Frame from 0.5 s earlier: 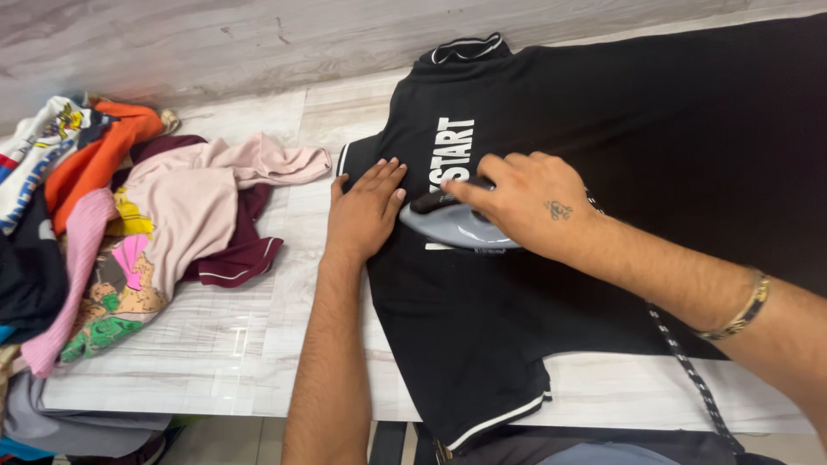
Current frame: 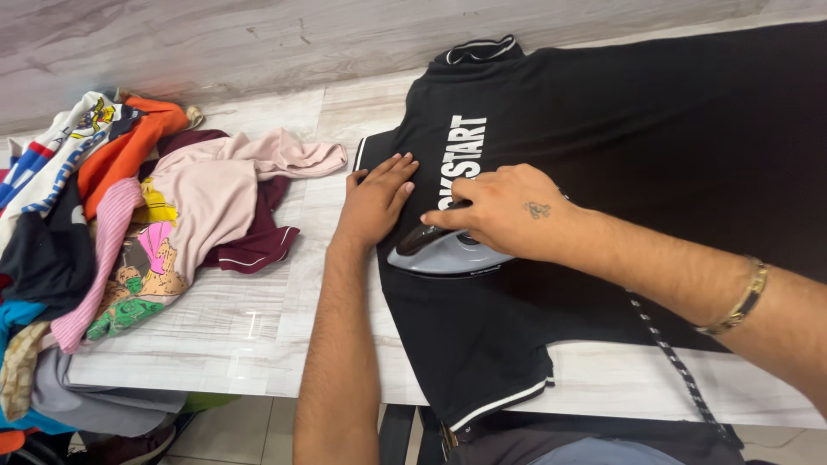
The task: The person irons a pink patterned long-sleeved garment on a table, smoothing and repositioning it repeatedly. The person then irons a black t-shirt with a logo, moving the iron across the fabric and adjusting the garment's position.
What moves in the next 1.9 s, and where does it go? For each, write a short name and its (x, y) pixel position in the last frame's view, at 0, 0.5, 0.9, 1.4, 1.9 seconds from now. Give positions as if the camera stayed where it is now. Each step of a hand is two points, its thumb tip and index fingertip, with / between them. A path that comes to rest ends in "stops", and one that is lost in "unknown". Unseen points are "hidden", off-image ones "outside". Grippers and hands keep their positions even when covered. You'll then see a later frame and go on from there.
grey and black clothes iron: (450, 251) (435, 256) (434, 301) (442, 332) (515, 294)
black t-shirt with KICKSTART logo: (620, 174) (614, 176) (607, 174) (615, 180) (655, 195)
left hand: (408, 186)/(414, 165) (409, 169)/(414, 147) (409, 158)/(413, 137) (403, 148)/(397, 134) (412, 305)/(405, 270)
right hand: (462, 225)/(424, 215) (453, 241)/(409, 233) (449, 263)/(402, 265) (461, 305)/(411, 311) (521, 285)/(469, 245)

